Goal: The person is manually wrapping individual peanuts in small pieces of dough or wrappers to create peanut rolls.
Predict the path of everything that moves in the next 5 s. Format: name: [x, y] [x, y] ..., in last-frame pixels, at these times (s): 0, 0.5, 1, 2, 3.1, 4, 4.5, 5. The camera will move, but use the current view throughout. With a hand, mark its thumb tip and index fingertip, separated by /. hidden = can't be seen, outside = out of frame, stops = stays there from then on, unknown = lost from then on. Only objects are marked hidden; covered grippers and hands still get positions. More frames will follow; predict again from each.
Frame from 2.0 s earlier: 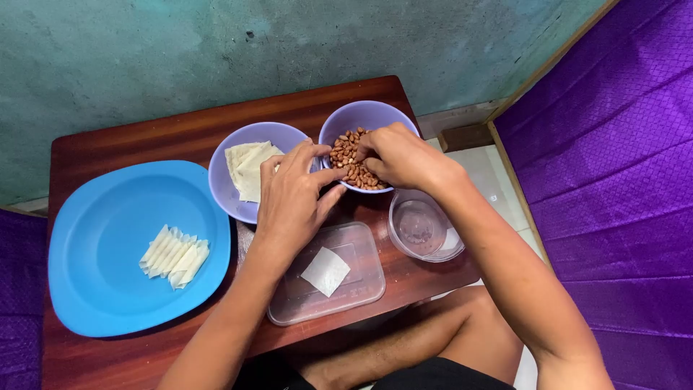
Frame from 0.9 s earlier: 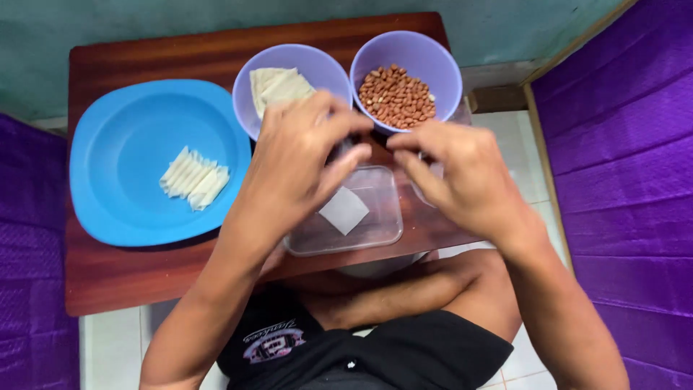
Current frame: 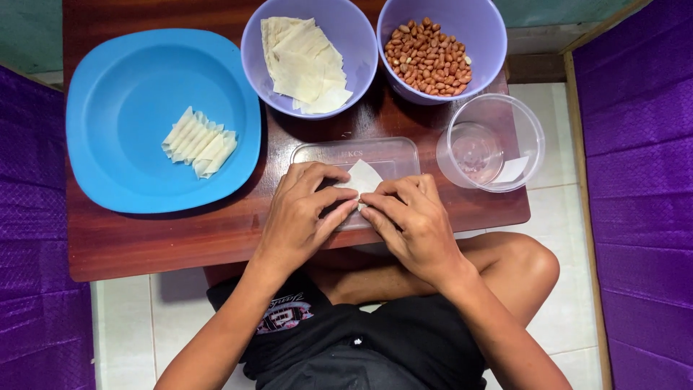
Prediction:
right hand: [365, 206]/[360, 199] [368, 199]/[361, 195] [365, 203]/[361, 197] [364, 202]/[362, 197] [363, 194]/[362, 193] [362, 190]/[362, 189] stops

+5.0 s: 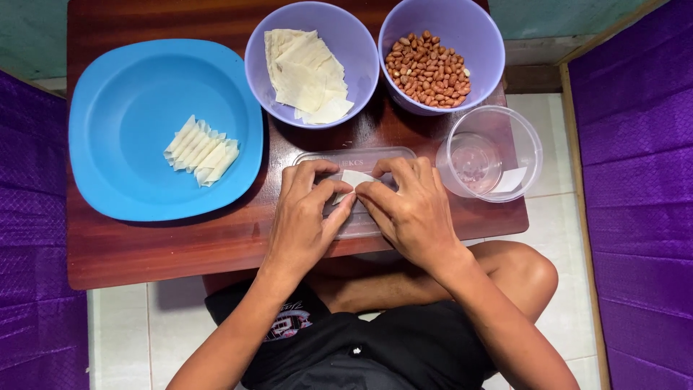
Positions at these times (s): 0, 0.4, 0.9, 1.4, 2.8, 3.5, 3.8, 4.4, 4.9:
small white square wrapper: [354, 182] [351, 184] [348, 186] [348, 179] [364, 185] [376, 185] [434, 173] [437, 175] [426, 174]
left hand: [352, 196]/[348, 193] [351, 195]/[348, 189] [349, 195]/[346, 179] [326, 181]/[336, 166] [373, 196]/[368, 190] [385, 191]/[380, 187] [435, 185]/[430, 180] [439, 190]/[432, 184] [434, 187]/[426, 179]
right hand: [361, 190]/[362, 191] [358, 188]/[359, 187] [357, 187]/[356, 188] [355, 183]/[348, 174] [375, 195]/[368, 183] [421, 180]/[424, 169] [461, 173]/[467, 172] [448, 186]/[449, 179] [439, 185]/[435, 183]

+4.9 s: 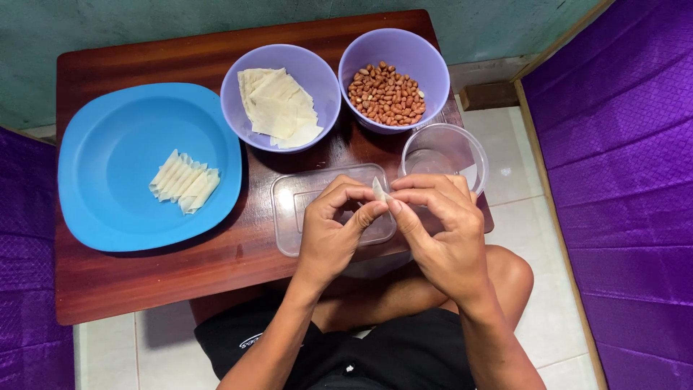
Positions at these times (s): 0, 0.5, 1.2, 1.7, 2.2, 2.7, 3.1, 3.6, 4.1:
small white square wrapper: [380, 193] [366, 207] [362, 217] [363, 211] [369, 203] [371, 200] [340, 214] [236, 188] [152, 168]
left hand: [389, 204]/[383, 197] [387, 227]/[368, 209] [362, 223]/[363, 214] [345, 203]/[347, 201] [362, 221]/[365, 224] [361, 217]/[364, 211] [296, 233]/[298, 231] [44, 195]/[50, 178] [116, 178]/[116, 169]
right hand: [391, 201]/[387, 200] [383, 220]/[365, 211] [365, 230]/[357, 226] [368, 222]/[358, 223] [371, 211]/[359, 207] [373, 208]/[362, 206] [340, 217]/[329, 220] [150, 163]/[160, 168] [136, 155]/[144, 154]

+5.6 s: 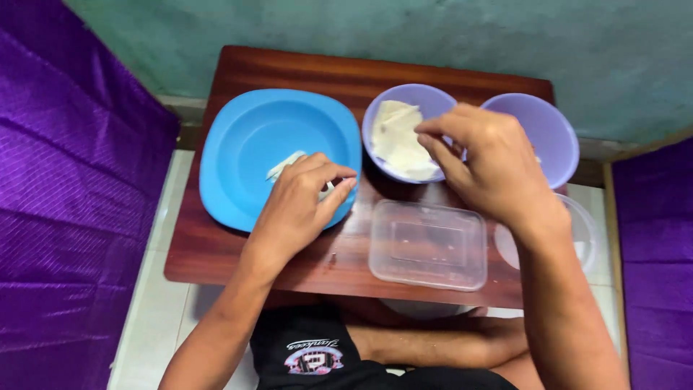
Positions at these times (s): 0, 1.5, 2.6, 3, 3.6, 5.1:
small white square wrapper: hidden [424, 180] [448, 148] [442, 143] [437, 147] [434, 139]
left hand: [351, 186]/[351, 179] [412, 185]/[399, 177] [432, 132]/[430, 159] [434, 131]/[435, 133] [439, 135]/[442, 138] [414, 138]/[428, 114]
right hand: [427, 142]/[424, 132] [434, 207]/[435, 204] [461, 146]/[467, 123] [458, 143]/[460, 126] [448, 153]/[450, 136] [464, 152]/[463, 153]

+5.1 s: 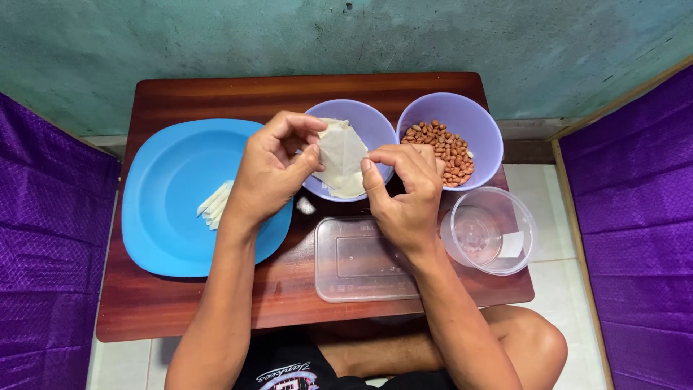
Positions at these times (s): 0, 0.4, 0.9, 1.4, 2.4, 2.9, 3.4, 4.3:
small white square wrapper: [335, 148] [322, 140] [316, 146] [346, 192] [378, 226] [371, 247] [374, 233] [377, 234]
small white square wrapper: [350, 151] [365, 143] [361, 164] [357, 163] [349, 161] stops
left hand: [319, 150]/[326, 124] [301, 140]/[305, 123] [300, 143]/[311, 127] [334, 170]/[356, 158] [382, 229]/[381, 181] [364, 227]/[376, 191] [366, 231]/[359, 177] [372, 227]/[376, 221]
right hand: [363, 158]/[363, 159] [383, 153]/[381, 153] [357, 165]/[363, 165] [361, 174]/[358, 139] [396, 224]/[403, 198] [379, 234]/[377, 229] [380, 233]/[378, 216] [389, 241]/[393, 234]

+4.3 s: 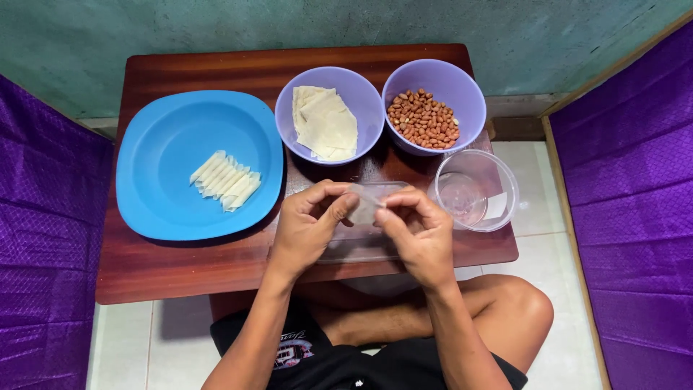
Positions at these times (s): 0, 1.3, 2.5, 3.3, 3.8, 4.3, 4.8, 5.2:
small white square wrapper: [365, 205] [365, 213] [361, 204] [367, 221] [364, 223] [362, 222] [368, 218] [368, 218]
left hand: [360, 197]/[363, 192] [365, 205]/[373, 202] [341, 200]/[348, 195] [358, 232]/[356, 219] [357, 227]/[350, 221] [355, 227]/[349, 224] [358, 220]/[354, 212] [402, 133]/[405, 116]
right hand: [377, 212]/[381, 205] [391, 200]/[380, 190] [379, 200]/[378, 196] [380, 222]/[372, 218] [374, 221]/[373, 216] [373, 219]/[372, 216] [385, 218]/[382, 213] [439, 134]/[434, 120]

